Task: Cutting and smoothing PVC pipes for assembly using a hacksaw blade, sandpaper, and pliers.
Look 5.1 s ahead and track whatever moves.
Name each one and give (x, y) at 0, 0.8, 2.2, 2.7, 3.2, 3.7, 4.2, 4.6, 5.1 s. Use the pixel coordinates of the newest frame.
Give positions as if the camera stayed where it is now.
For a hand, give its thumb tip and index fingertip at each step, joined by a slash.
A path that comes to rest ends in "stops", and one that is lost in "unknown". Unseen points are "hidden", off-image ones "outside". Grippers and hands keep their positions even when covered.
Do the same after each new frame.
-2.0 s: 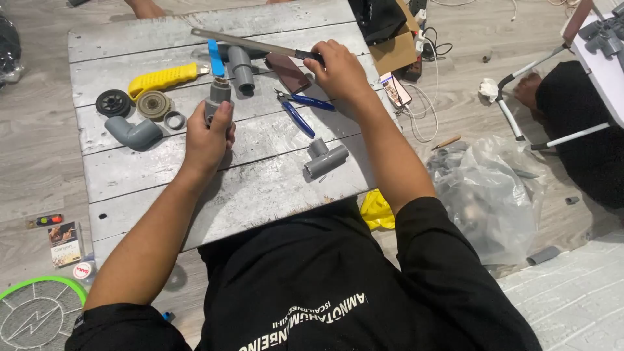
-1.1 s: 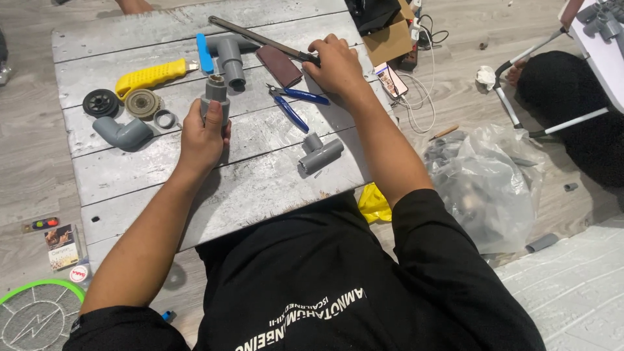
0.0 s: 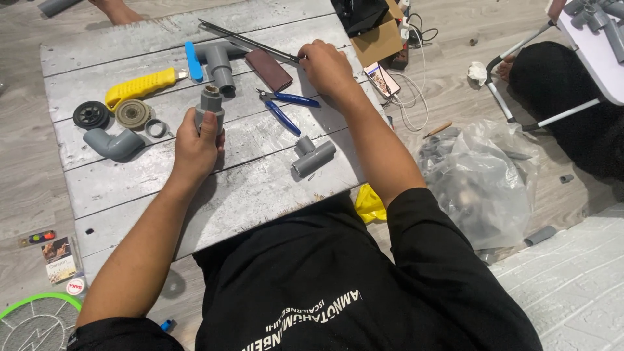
hacksaw blade with black handle: (257, 44) (257, 45) (256, 47) (256, 47) (256, 47) (256, 44) (271, 27) (267, 28) (266, 30)
left hand: (211, 110)/(216, 121) (216, 113)/(219, 123) (226, 119)/(222, 127) (228, 119)/(224, 127) (228, 119)/(224, 126) (227, 118)/(222, 129) (224, 117)/(220, 127) (224, 123)/(216, 116) (224, 118)/(217, 113)
right hand: (303, 59)/(300, 58) (304, 60)/(301, 58) (299, 66)/(300, 61) (299, 68)/(300, 61) (299, 68)/(299, 62) (304, 59)/(301, 59) (309, 45)/(309, 47) (306, 45)/(305, 41) (305, 56)/(299, 46)

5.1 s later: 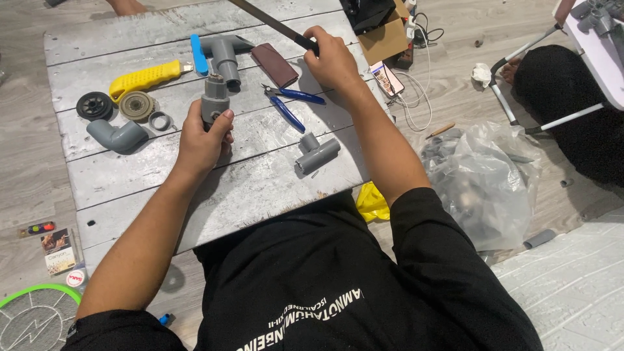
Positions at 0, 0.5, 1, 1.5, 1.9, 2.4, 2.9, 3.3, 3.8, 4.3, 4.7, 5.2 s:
hacksaw blade with black handle: (274, 23) (277, 22) (245, 33) (202, 89) stops
left hand: (230, 111)/(223, 106) (232, 110)/(220, 107) (222, 105)/(208, 102) (218, 100)/(209, 106) (218, 101)/(210, 108) stops
right hand: (312, 51)/(306, 41) (302, 44)/(297, 32) (282, 47)/(286, 65) (263, 79)/(283, 90) (263, 81)/(274, 91) (266, 81)/(266, 84) stops

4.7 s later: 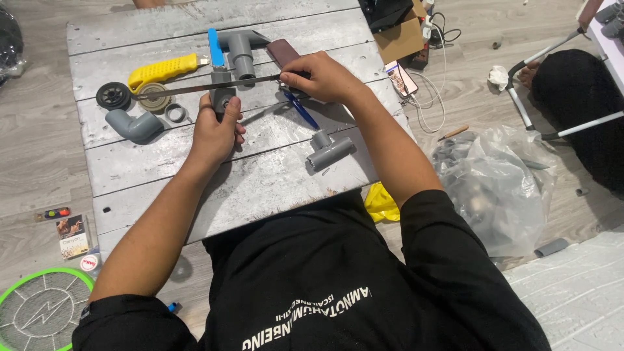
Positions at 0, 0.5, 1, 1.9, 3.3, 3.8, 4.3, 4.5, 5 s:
grey PVC pipe fitting assembly: (221, 94) (221, 94) (222, 95) (223, 94) (197, 84) (216, 91) (216, 97) (224, 95) (226, 94)
hacksaw blade with black handle: (218, 85) (218, 85) (218, 86) (220, 87) (221, 75) (221, 83) (210, 92) (206, 92) (204, 91)
left hand: (236, 96)/(229, 102) (237, 97)/(229, 101) (237, 97)/(229, 102) (236, 96)/(229, 100) (208, 84)/(207, 97) (229, 92)/(222, 101) (230, 102)/(222, 105) (237, 102)/(228, 98) (241, 100)/(231, 99)
right hand: (281, 77)/(280, 81) (281, 78)/(280, 80) (281, 77)/(280, 80) (282, 77)/(280, 77) (286, 76)/(288, 82) (284, 79)/(281, 80) (273, 86)/(271, 83) (270, 89)/(268, 86) (269, 88)/(271, 92)

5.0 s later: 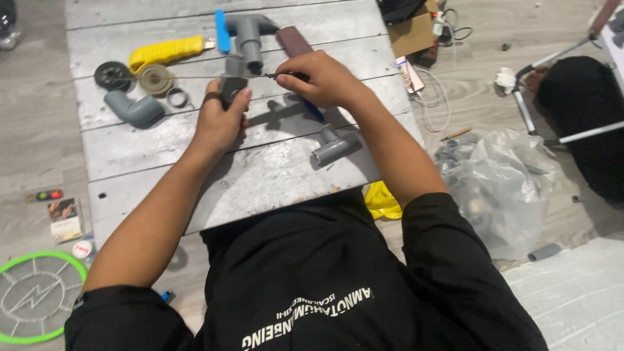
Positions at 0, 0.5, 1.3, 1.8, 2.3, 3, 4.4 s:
grey PVC pipe fitting assembly: (232, 82) (229, 78) (235, 82) (198, 66) (231, 78) (214, 71) (213, 74)
hacksaw blade with black handle: (210, 78) (215, 77) (206, 81) (215, 64) (202, 81) (204, 74) (213, 79)
left hand: (247, 89)/(237, 87) (245, 92)/(232, 85) (250, 93)/(239, 91) (213, 75)/(209, 80) (245, 89)/(240, 90) (232, 86)/(220, 77) (232, 90)/(218, 76)
right hand: (278, 78)/(279, 82) (280, 79)/(290, 88) (278, 81)/(280, 84) (285, 71)/(292, 83) (274, 81)/(276, 86) (284, 77)/(290, 88) (286, 79)/(286, 77)

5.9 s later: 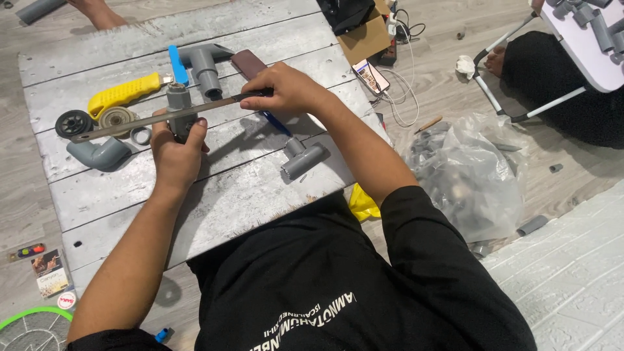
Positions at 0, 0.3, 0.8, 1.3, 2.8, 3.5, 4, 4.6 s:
grey PVC pipe fitting assembly: (180, 111) (179, 111) (183, 112) (183, 113) (167, 110) (177, 112) (177, 112) (173, 110)
hacksaw blade with black handle: (174, 115) (172, 115) (169, 116) (169, 116) (163, 114) (161, 115) (161, 115) (235, 36)
left hand: (202, 121)/(184, 118) (202, 120)/(179, 111) (205, 121)/(188, 111) (205, 123)/(187, 112) (192, 122)/(172, 104) (196, 119)/(183, 105) stops
right hand: (241, 106)/(243, 99) (241, 106)/(242, 99) (240, 105)/(239, 93) (239, 103)/(239, 91) (235, 106)/(233, 100) (233, 99)/(239, 95) (237, 101)/(238, 93) (257, 56)/(255, 56)

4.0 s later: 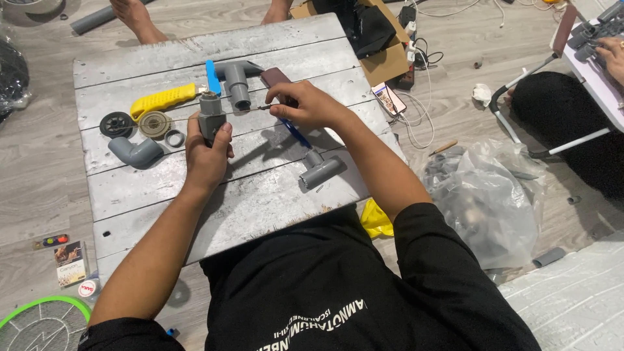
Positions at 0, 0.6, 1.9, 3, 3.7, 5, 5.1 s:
grey PVC pipe fitting assembly: (212, 117) (209, 114) (222, 120) (227, 123) (233, 131) (214, 117) (209, 115)
hacksaw blade with black handle: (198, 118) (270, 53) (283, 62) (248, 41) (248, 41) (285, 64) (290, 60)
maroon sandpaper block: (276, 80) (276, 80) (276, 80) (276, 66) (240, 107) (251, 115) (251, 115)
left hand: (227, 122)/(216, 112) (226, 124)/(214, 112) (239, 131)/(226, 116) (242, 132)/(226, 118) (249, 138)/(235, 123) (235, 129)/(224, 122) (230, 126)/(219, 122)
right hand: (267, 109)/(267, 103) (288, 71)/(286, 72) (310, 83)/(320, 74) (282, 84)/(294, 57) (259, 127)/(244, 97) (315, 81)/(313, 80) (315, 76)/(314, 76)

